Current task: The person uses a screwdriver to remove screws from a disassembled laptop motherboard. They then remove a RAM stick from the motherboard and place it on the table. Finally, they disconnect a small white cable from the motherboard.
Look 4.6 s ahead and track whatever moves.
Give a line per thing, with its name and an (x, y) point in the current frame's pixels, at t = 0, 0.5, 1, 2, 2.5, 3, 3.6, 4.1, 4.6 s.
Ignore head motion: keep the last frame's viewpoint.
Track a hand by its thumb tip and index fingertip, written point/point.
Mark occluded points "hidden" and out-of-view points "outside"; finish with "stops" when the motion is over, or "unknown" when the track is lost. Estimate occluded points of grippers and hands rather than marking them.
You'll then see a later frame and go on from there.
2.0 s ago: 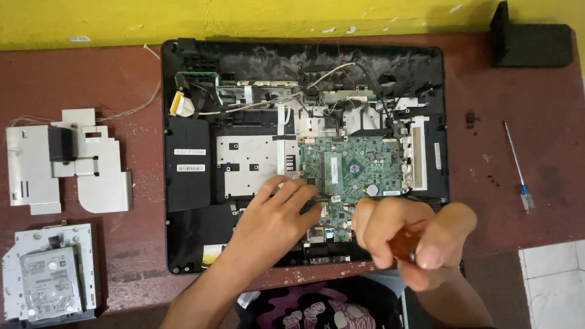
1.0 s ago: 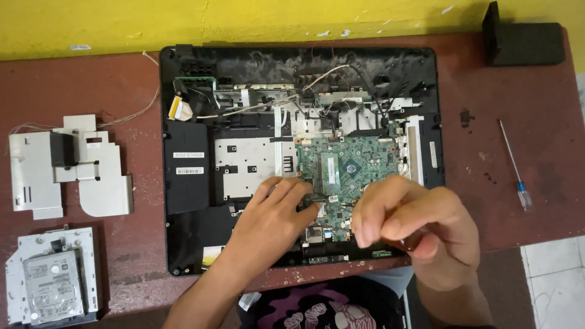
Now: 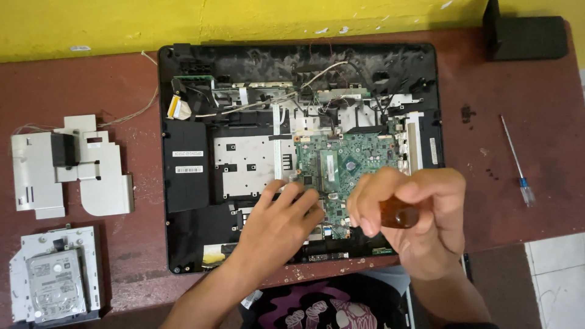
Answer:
orange-handled screwdriver: (395, 214) (404, 226) (408, 224) (399, 225) (407, 217) (412, 223) (409, 228) (413, 207) (416, 194)
left hand: (310, 211)/(311, 216) (311, 207)/(311, 213) (311, 199)/(307, 209) (306, 204)/(311, 209) stops
right hand: (423, 211)/(400, 198) (411, 231)/(376, 217) (417, 241)/(424, 216) (420, 224)/(371, 214) (415, 236)/(422, 212) (460, 281)/(434, 201) (472, 282)/(409, 206) (447, 196)/(403, 176) (426, 192)/(403, 148)

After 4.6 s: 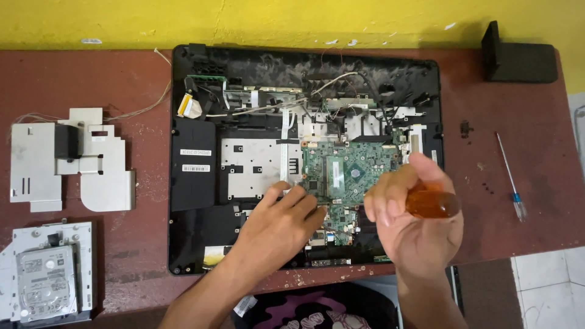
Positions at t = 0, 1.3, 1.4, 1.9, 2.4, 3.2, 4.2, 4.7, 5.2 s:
orange-handled screwdriver: (425, 203) (434, 205) (434, 204) (414, 214) (423, 213) (425, 208) (528, 229) (545, 260) outside
left hand: (308, 211)/(312, 215) (310, 213)/(313, 215) (309, 214)/(313, 216) (311, 216)/(315, 213) (309, 217)/(317, 211) (308, 217)/(316, 212) (365, 233)/(364, 227) (476, 255)/(474, 252) (479, 222)/(499, 222)
right hand: (434, 201)/(415, 158) (437, 219)/(417, 188) (443, 212)/(425, 175) (404, 227)/(406, 198) (404, 217)/(495, 221) (422, 215)/(510, 207) (546, 232)/outside (557, 266)/outside outside

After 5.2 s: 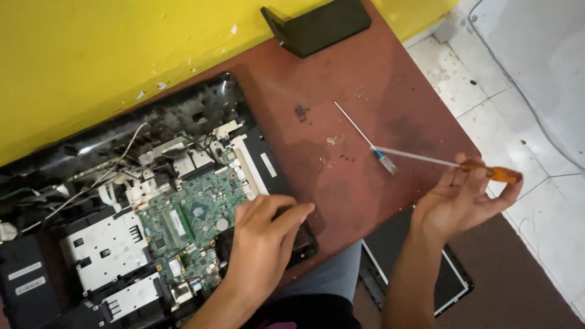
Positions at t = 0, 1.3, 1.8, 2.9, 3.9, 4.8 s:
orange-handled screwdriver: (464, 166) (457, 157) (455, 153) (378, 132) stops
left hand: (298, 215)/(312, 208) (324, 149)/(339, 157) (311, 147)/(316, 141) (90, 271)/(87, 267) (4, 300)/(7, 303) (6, 294)/(12, 300)
right hand: (479, 170)/(516, 175) (472, 154)/(511, 162) (470, 151)/(509, 163) (396, 138)/(413, 130) (188, 273)/(174, 251) (188, 272)/(176, 246)

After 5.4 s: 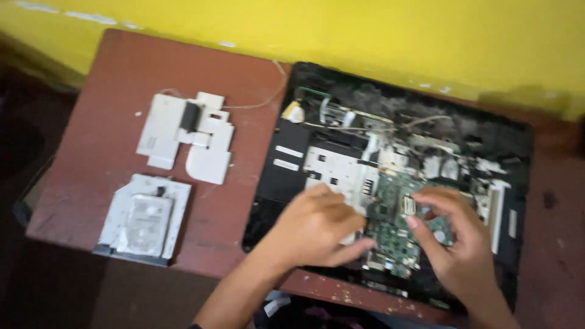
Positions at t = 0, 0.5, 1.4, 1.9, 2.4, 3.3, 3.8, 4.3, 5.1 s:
small white-labelled wireless card: (409, 206) (224, 164) (219, 139) stops
left hand: (376, 240)/(347, 231) (375, 277)/(375, 247) (374, 274)/(375, 241) (372, 253)/(361, 239) (382, 234)/(384, 206) (381, 237)/(394, 215) (374, 237)/(390, 211) stops
right hand: (412, 218)/(415, 200) (226, 173)/(219, 153) (213, 154)/(214, 130) (474, 238)/(481, 221) (485, 301)/(489, 295) (415, 238)/(413, 222) (411, 240)/(407, 221) (405, 229)/(412, 193) (405, 231)/(420, 203)

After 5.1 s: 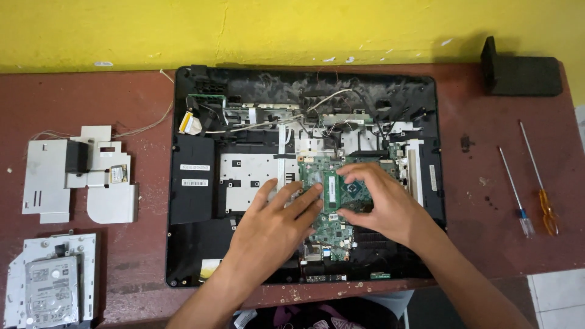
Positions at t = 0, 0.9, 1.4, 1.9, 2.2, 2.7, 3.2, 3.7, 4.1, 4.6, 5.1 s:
right hand: (340, 215)/(346, 184) (358, 233)/(336, 213) (354, 236)/(335, 215) (361, 235)/(332, 213) (350, 245)/(334, 212) (350, 208)/(338, 175) (353, 189)/(339, 176) (346, 167)/(337, 160) (338, 168)/(336, 159) stops

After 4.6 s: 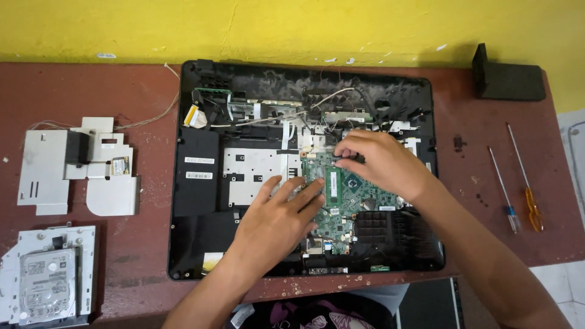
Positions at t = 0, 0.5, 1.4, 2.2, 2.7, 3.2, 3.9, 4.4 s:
right hand: (342, 165)/(339, 158) (340, 169)/(336, 158) (338, 170)/(337, 165) (345, 207)/(344, 190) (342, 203)/(343, 198) (346, 207)/(345, 198) (343, 206)/(343, 179) (343, 208)/(349, 187)

